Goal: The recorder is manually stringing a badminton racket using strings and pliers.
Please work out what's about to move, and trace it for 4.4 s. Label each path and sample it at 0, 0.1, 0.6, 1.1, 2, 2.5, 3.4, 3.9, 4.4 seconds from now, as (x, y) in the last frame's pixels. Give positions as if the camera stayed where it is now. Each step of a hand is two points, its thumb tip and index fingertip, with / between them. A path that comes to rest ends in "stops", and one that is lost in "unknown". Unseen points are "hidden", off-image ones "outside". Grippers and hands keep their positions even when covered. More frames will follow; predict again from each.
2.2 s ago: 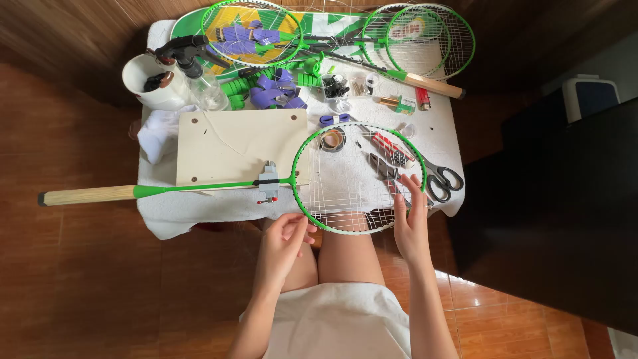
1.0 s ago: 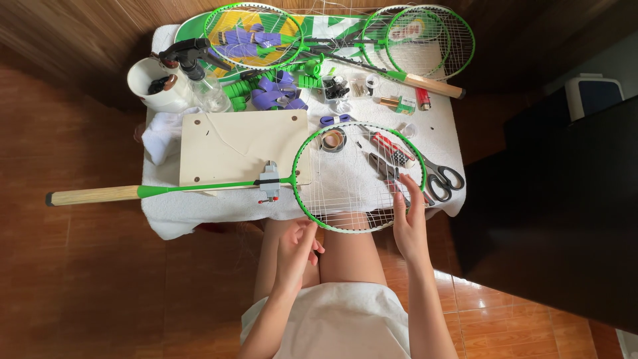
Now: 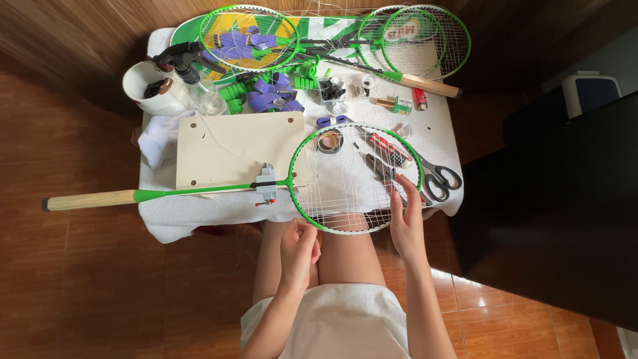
thin white racket string: (311, 226) (311, 226) (310, 230) (311, 231) (279, 231) (351, 221) (356, 221) (417, 239) (397, 229)
left hand: (314, 226)/(313, 234) (315, 226)/(313, 234) (311, 233)/(316, 231) (314, 234)/(318, 231) (246, 246)/(256, 248) (308, 226)/(316, 229) (315, 223)/(325, 228) (325, 235)/(328, 235) (326, 236)/(327, 234)
right hand: (395, 193)/(398, 177) (396, 193)/(399, 176) (397, 192)/(398, 176) (397, 191)/(397, 176) (413, 195)/(420, 174) (408, 217)/(402, 224) (424, 237)/(427, 238) (546, 259)/(554, 256) (427, 215)/(423, 206)

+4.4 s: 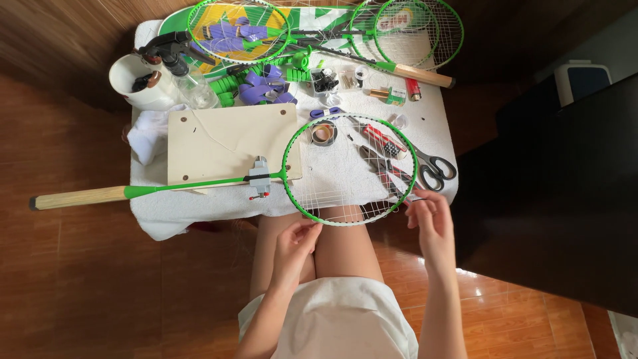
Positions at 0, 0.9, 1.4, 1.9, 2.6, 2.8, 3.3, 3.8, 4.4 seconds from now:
green and white badminton racket with wooden handle: (283, 175) (283, 174) (283, 174) (284, 175) (286, 174) (286, 174) (286, 174) (286, 177) (291, 164)
thin white racket string: (391, 218) (301, 233) (308, 227) (283, 238) (271, 254) (276, 265) (296, 214) (300, 227) (280, 252)
left hand: (320, 227)/(321, 225) (255, 239)/(256, 242) (303, 244)/(306, 246) (243, 250)/(256, 230) (92, 281)/(115, 278) (234, 238)/(239, 231) (289, 218)/(299, 220) (287, 224)/(297, 236) (244, 262)/(254, 272)
right hand: (420, 204)/(416, 195) (408, 191)/(431, 166) (409, 191)/(429, 165) (409, 190)/(424, 165) (404, 190)/(411, 169) (354, 202)/(355, 188) (334, 229)/(334, 219) (333, 229)/(331, 225) (345, 213)/(349, 204)

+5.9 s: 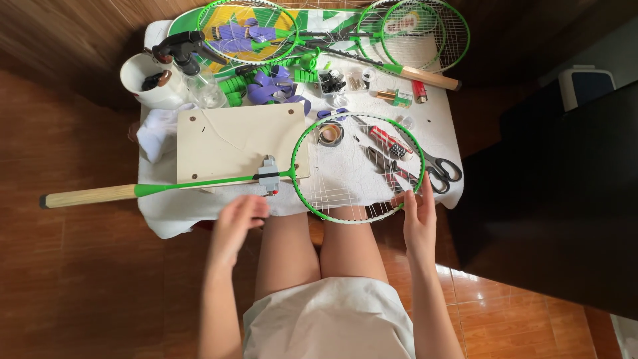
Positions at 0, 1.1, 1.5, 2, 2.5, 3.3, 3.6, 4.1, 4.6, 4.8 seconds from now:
thin white racket string: (309, 211) (316, 224) (320, 235) (272, 265) (279, 227) (315, 175) (315, 179) stops
left hand: (246, 195)/(260, 200) (306, 224)/(307, 225) (314, 243)/(307, 261) (213, 304)/(207, 327) (223, 245)/(225, 240) (307, 125)/(304, 124) (303, 123)/(302, 133) (302, 134)/(302, 138) (304, 127)/(300, 127) (299, 122)/(301, 128)
right hand: (408, 193)/(423, 171) (409, 196)/(417, 179) (408, 195)/(418, 177) (409, 196)/(417, 178) (411, 195)/(419, 178) (408, 193)/(413, 174) stops

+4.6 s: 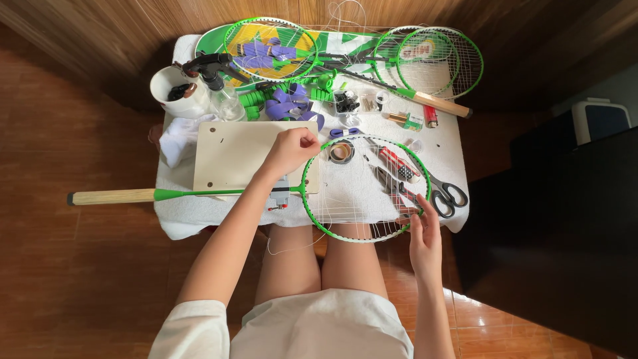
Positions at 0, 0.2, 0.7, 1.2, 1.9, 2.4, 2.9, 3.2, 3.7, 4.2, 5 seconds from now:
thin white racket string: (324, 197) (323, 198) (269, 130) (296, 166) (323, 202) (325, 198) (326, 196) (325, 195) (278, 242) (240, 279) (314, 231)
left hand: (319, 146)/(315, 145) (315, 140)/(315, 146) (138, 107)/(169, 107) unknown

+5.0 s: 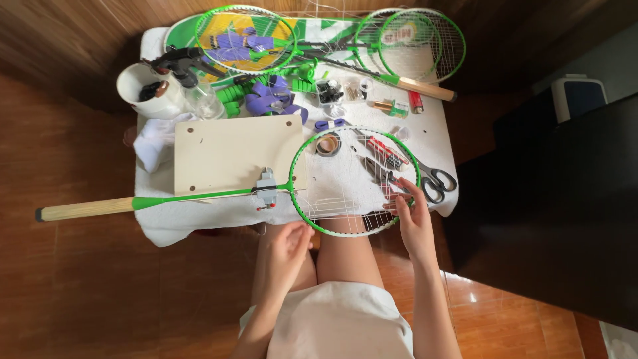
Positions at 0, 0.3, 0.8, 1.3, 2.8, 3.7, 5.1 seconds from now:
thin white racket string: (304, 224) (308, 227) (306, 228) (251, 275) (311, 231) (312, 236) (306, 177)
left hand: (310, 232)/(310, 226) (308, 229)/(310, 226) (298, 232)/(302, 240) (166, 312)/(186, 311) (295, 148)/(299, 145) (298, 162)/(286, 177) (296, 161)/(288, 173)
right hand: (398, 197)/(400, 179) (398, 196)/(399, 178) (397, 196)/(401, 176) (397, 197)/(406, 172) (396, 198)/(403, 173) (307, 142)/(304, 140) (303, 141)/(307, 135)

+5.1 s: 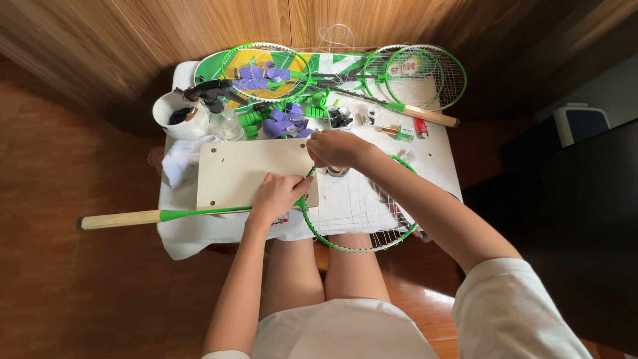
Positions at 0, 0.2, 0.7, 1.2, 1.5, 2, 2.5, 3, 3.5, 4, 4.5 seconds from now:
thin white racket string: (319, 194) (319, 194) (320, 148) (316, 168) (317, 161) (314, 174) (319, 159) (333, 130) (319, 166) (364, 129) (288, 193)
right hand: (317, 161)/(320, 156) (314, 155)/(321, 159) (331, 116)/(328, 118) (305, 157)/(297, 146) (318, 138)/(313, 140) (309, 165)/(298, 157) (316, 136)/(314, 128) (366, 98)/(357, 92) (321, 157)/(322, 154) (418, 85)/(421, 85) (315, 157)/(312, 155)

